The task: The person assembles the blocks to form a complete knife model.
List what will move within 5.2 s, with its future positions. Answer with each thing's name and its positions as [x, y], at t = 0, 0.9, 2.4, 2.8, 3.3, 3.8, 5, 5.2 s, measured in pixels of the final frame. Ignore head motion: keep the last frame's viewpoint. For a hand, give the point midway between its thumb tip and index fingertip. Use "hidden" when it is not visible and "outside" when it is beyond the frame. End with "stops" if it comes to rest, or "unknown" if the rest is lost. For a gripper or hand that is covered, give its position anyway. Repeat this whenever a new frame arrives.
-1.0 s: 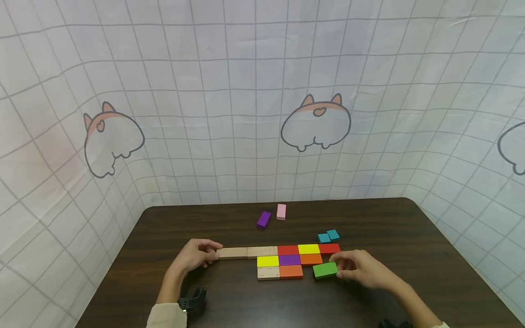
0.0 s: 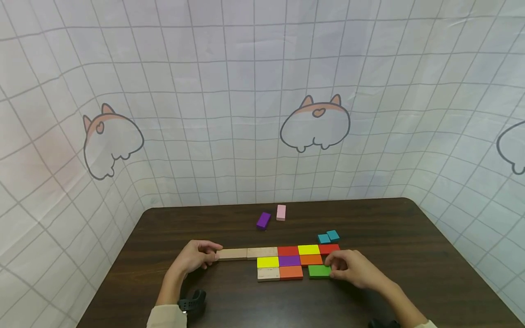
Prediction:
pink rectangular block: [281, 212] [281, 212] [281, 212] [281, 212] [280, 213] [276, 220] [280, 223] [283, 224]
right hand: [324, 267] [318, 265] [292, 217] [289, 211] [282, 208] [278, 214] [285, 220] [287, 222]

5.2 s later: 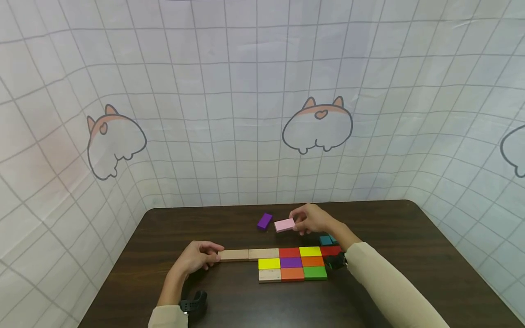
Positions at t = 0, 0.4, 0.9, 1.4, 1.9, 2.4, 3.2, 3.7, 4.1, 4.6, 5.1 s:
pink rectangular block: [285, 225] [290, 235] [292, 261] [285, 286] [282, 291] [280, 291] [272, 287] stops
right hand: [289, 223] [295, 235] [298, 259] [293, 281] [289, 286] [287, 287] [278, 285] [277, 284] [277, 270] [275, 227] [270, 218]

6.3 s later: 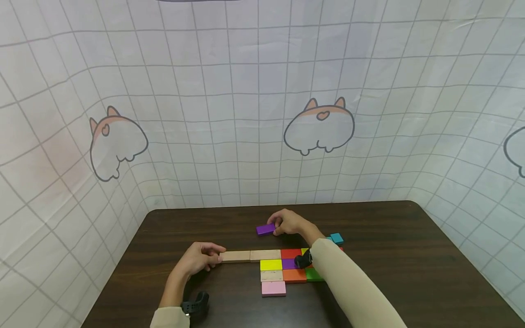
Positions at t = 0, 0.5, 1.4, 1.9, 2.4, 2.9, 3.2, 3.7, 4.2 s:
purple rectangular block: [266, 230] [272, 227] [298, 251] [308, 270] [306, 286] [305, 289] [303, 290] [300, 288] [297, 287]
right hand: [270, 227] [275, 226] [301, 250] [309, 267] [308, 280] [308, 284] [309, 285] [305, 283] [303, 282]

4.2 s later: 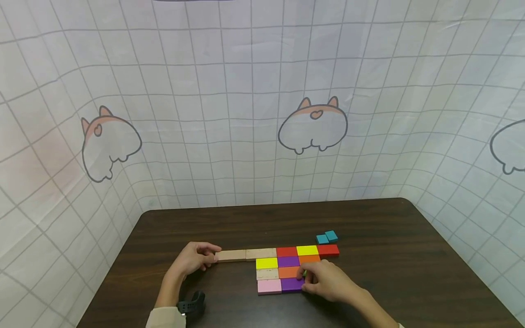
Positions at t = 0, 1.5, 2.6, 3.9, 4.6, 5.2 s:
small teal square block: [331, 235] [331, 235] [334, 232] [338, 262] [334, 260] [328, 260]
right hand: [298, 279] [333, 230] [332, 228] [336, 257] [334, 257] [326, 256]

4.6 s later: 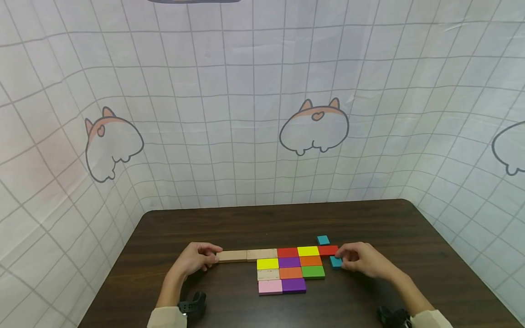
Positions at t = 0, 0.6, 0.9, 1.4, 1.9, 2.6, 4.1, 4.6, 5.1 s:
small teal square block: [323, 240] [323, 240] [323, 240] [323, 240] [323, 240] [324, 237] [338, 245] [331, 280] [328, 283]
right hand: [335, 258] [327, 257] [326, 257] [326, 253] [328, 233] [322, 232] [337, 243] [330, 275] [328, 276]

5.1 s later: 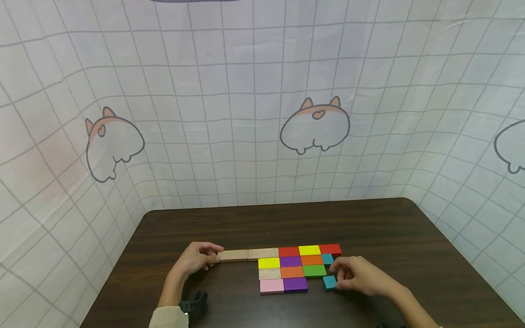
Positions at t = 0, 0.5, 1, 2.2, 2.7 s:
small teal square block: [330, 282] [328, 283] [320, 283] [313, 283] [313, 283]
right hand: [329, 275] [328, 276] [321, 277] [313, 278] [314, 274]

